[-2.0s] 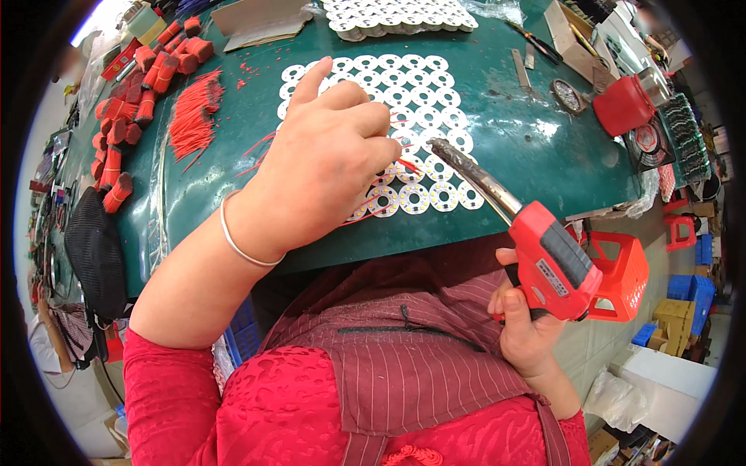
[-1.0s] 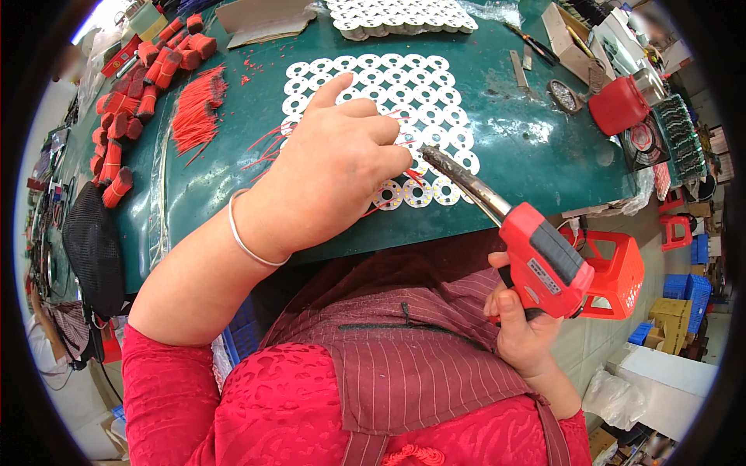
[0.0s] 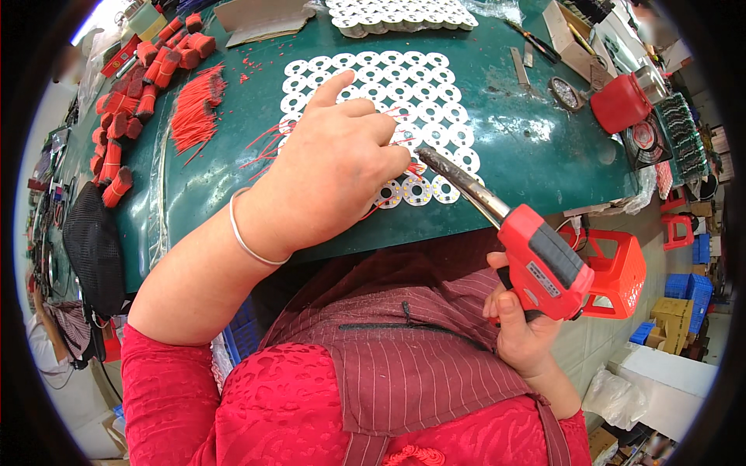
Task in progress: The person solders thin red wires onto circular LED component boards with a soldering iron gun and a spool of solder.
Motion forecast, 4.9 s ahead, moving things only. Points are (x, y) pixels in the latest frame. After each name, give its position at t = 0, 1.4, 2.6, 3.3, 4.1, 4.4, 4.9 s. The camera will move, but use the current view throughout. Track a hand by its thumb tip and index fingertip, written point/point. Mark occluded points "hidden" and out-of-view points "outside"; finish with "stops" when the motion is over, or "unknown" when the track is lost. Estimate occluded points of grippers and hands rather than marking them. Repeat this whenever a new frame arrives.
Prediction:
red soldering iron gun: (532, 246) (527, 242) (549, 252) (544, 261) stops
left hand: (379, 164)/(389, 165) (381, 169)/(389, 167) (387, 161)/(390, 158) (391, 177)/(401, 173) (389, 179)/(402, 176) (387, 179)/(400, 175) (389, 172)/(402, 170)
right hand: (497, 298)/(512, 252) (493, 296)/(499, 268) (516, 298)/(527, 252) (513, 310)/(522, 267) (508, 303)/(514, 268) (506, 304)/(514, 262) (512, 303)/(521, 262)

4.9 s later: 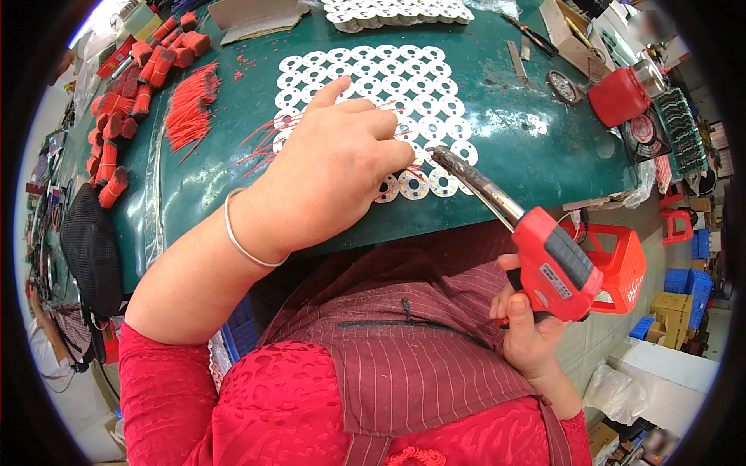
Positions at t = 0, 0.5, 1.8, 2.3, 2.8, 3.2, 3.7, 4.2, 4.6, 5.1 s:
red soldering iron gun: (543, 249) (541, 250) (534, 250) (548, 249) (566, 252) (554, 267) (547, 270) (541, 267) (533, 263) (549, 270)
small bunch of thin red wires: (413, 170) (417, 173) (412, 175) (413, 174) (410, 167) (401, 187) (408, 191) stops
left hand: (386, 167)/(399, 164) (386, 172)/(403, 167) (387, 172)/(400, 166) (387, 168)/(400, 165) (380, 158)/(397, 158) (367, 184)/(384, 186) (375, 188)/(395, 191) stops
right hand: (512, 299)/(521, 256) (510, 299)/(520, 257) (499, 301)/(501, 279) (514, 298)/(523, 251) (542, 302)/(538, 251) (528, 317)/(535, 263) (516, 318)/(524, 278) (510, 319)/(514, 280) (506, 314)/(514, 274) (514, 319)/(523, 274)

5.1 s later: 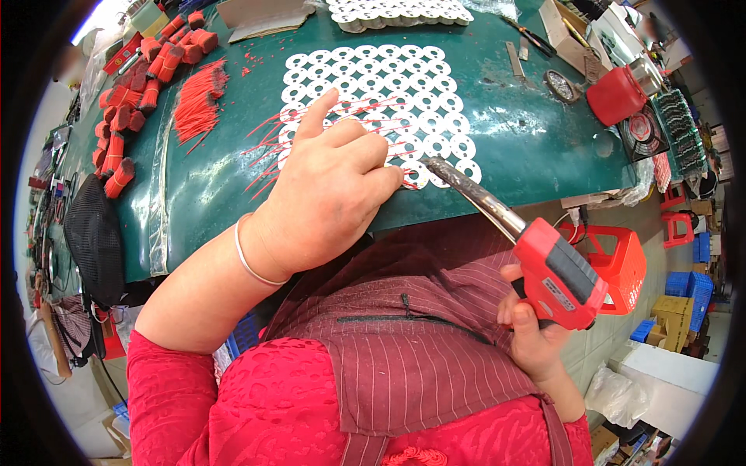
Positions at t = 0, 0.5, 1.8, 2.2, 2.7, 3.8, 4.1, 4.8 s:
red soldering iron gun: (547, 260) (558, 266) (540, 264) (547, 266) (547, 259) (566, 161) (554, 168) (537, 166)
small bunch of thin red wires: (408, 184) (416, 189) (416, 196) (416, 196) (408, 195) (417, 96) (418, 111) (421, 109)
left hand: (379, 181)/(394, 181) (386, 187)/(403, 182) (391, 194)/(400, 193) (389, 195)/(400, 194) (385, 189)/(399, 188) (392, 93)/(405, 94) (400, 104)/(409, 106) (401, 105)/(406, 107)
right hand: (513, 308)/(522, 264) (514, 315)/(525, 274) (507, 311)/(518, 277) (512, 311)/(522, 275) (523, 307)/(529, 268) (547, 207)/(554, 170) (534, 214)/(535, 186) (513, 218)/(527, 177)

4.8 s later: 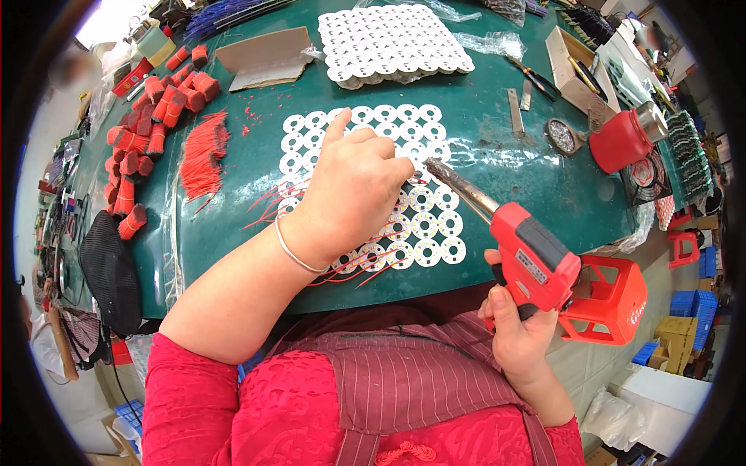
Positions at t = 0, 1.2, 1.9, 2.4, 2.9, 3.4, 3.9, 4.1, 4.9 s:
red soldering iron gun: (522, 242) (525, 243) (524, 254) (520, 255) (517, 255) (527, 259) (526, 270) (525, 273) (515, 274)
small bunch of thin red wires: (414, 179) (415, 179) (422, 189) (422, 190) (422, 189) (422, 189) (421, 198) (413, 199) (413, 201)
left hand: (394, 175)/(399, 177) (395, 175)/(399, 177) (405, 186)/(409, 187) (405, 185)/(407, 188) (406, 185)/(407, 187) (409, 181)/(411, 184) (404, 193)/(406, 198) (398, 193)/(400, 198) (391, 198)/(399, 201)
right hand: (493, 293)/(511, 252) (491, 291)/(514, 250) (493, 301)/(513, 263) (490, 301)/(503, 276) (486, 306)/(496, 280) (494, 304)/(514, 267) (492, 316)/(513, 277) (490, 320)/(510, 279) (484, 317)/(502, 283)

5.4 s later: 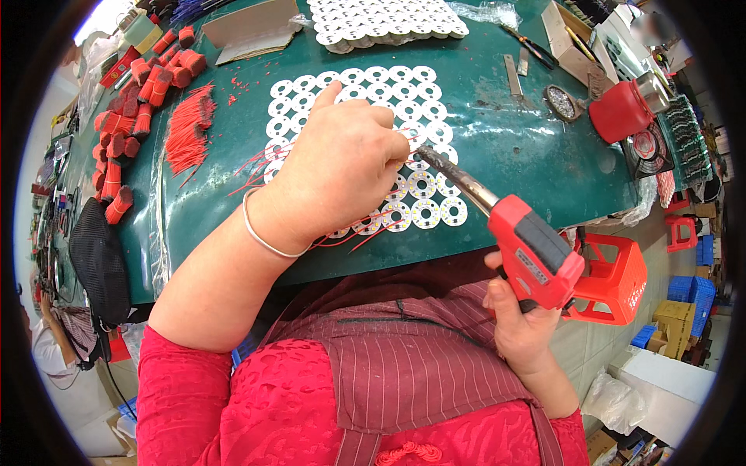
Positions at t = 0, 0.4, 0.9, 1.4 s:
red soldering iron gun: (521, 236) (532, 238) (534, 247) (532, 249)
left hand: (386, 157)/(393, 160) (390, 152)/(393, 158) (400, 160)/(408, 163) (397, 163)/(406, 164)

